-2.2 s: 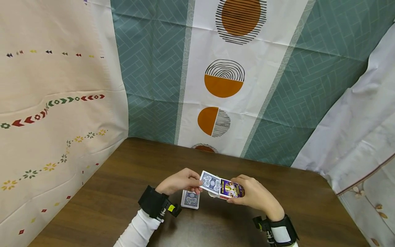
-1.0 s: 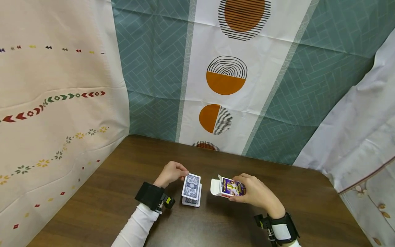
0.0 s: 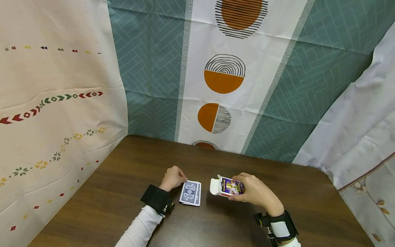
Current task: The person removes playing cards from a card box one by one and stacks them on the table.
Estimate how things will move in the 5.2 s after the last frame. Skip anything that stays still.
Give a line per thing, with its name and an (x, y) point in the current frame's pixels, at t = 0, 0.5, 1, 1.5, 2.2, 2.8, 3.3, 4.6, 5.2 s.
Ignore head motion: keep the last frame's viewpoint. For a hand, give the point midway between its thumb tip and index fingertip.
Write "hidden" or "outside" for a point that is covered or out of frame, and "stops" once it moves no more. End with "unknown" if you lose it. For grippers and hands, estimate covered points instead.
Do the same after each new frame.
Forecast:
blue-backed playing card: hidden hidden hidden hidden hidden (214, 186) (213, 180) (189, 186) (191, 191)
left hand: (184, 180) (184, 181) (185, 178) (212, 189) (214, 191) (212, 189) (205, 181) (186, 171) (187, 179)

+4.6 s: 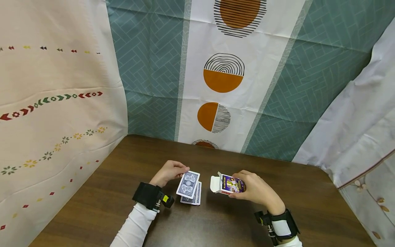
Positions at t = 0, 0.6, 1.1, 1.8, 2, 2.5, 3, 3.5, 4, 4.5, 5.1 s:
blue-backed playing card: (188, 185) (191, 190) (190, 190) (192, 194) (192, 194) (192, 194) (192, 194) (192, 194) (192, 194) (192, 194) hidden
blue-backed playing card: hidden hidden hidden hidden hidden hidden (215, 184) (212, 178) (208, 176) (201, 175) (189, 186)
left hand: (186, 170) (187, 178) (186, 178) (212, 186) (213, 187) (214, 190) (212, 189) (199, 182) (193, 178) (189, 169) (184, 176)

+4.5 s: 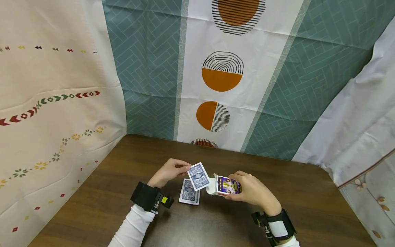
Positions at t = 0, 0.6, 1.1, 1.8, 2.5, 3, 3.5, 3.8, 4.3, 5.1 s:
blue-backed playing card: (198, 176) (187, 187) (186, 189) (188, 188) (190, 195) stops
left hand: (188, 169) (183, 176) (182, 179) (182, 177) (190, 175) (211, 188) (211, 190) (211, 190) (206, 185) (197, 179)

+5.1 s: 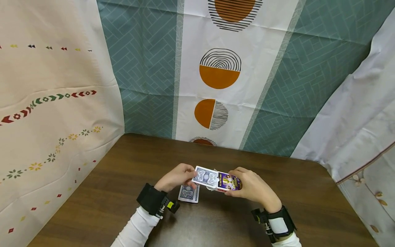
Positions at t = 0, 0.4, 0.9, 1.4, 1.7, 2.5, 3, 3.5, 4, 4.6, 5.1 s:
blue-backed playing card: (206, 176) (195, 176) (188, 182) (186, 186) (187, 188) (185, 193) stops
blue-backed playing card: hidden hidden hidden hidden hidden hidden hidden (204, 181) (202, 179) (200, 177) (193, 176)
left hand: (195, 177) (188, 167) (183, 171) (180, 177) (179, 178) (210, 186) (208, 189) (207, 187) (200, 181) (195, 174) (188, 166)

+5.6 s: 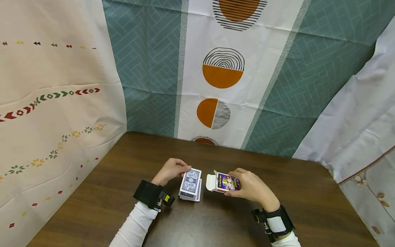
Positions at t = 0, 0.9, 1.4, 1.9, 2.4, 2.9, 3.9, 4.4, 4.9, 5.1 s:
blue-backed playing card: hidden hidden hidden hidden hidden hidden (215, 178) (209, 177) (206, 176) (197, 177)
left hand: (187, 169) (182, 174) (183, 173) (183, 173) (208, 183) (211, 188) (200, 182) (197, 178) (192, 171) (190, 167)

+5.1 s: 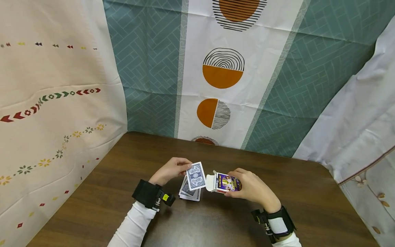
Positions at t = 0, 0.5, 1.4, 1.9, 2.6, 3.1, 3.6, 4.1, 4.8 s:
blue-backed playing card: (196, 176) (189, 183) (188, 187) stops
blue-backed playing card: hidden hidden hidden hidden hidden (210, 182) (206, 180) (205, 178) (198, 179)
left hand: (190, 167) (185, 173) (187, 173) (208, 186) (210, 187) (206, 184) (199, 180) (195, 178) (189, 171)

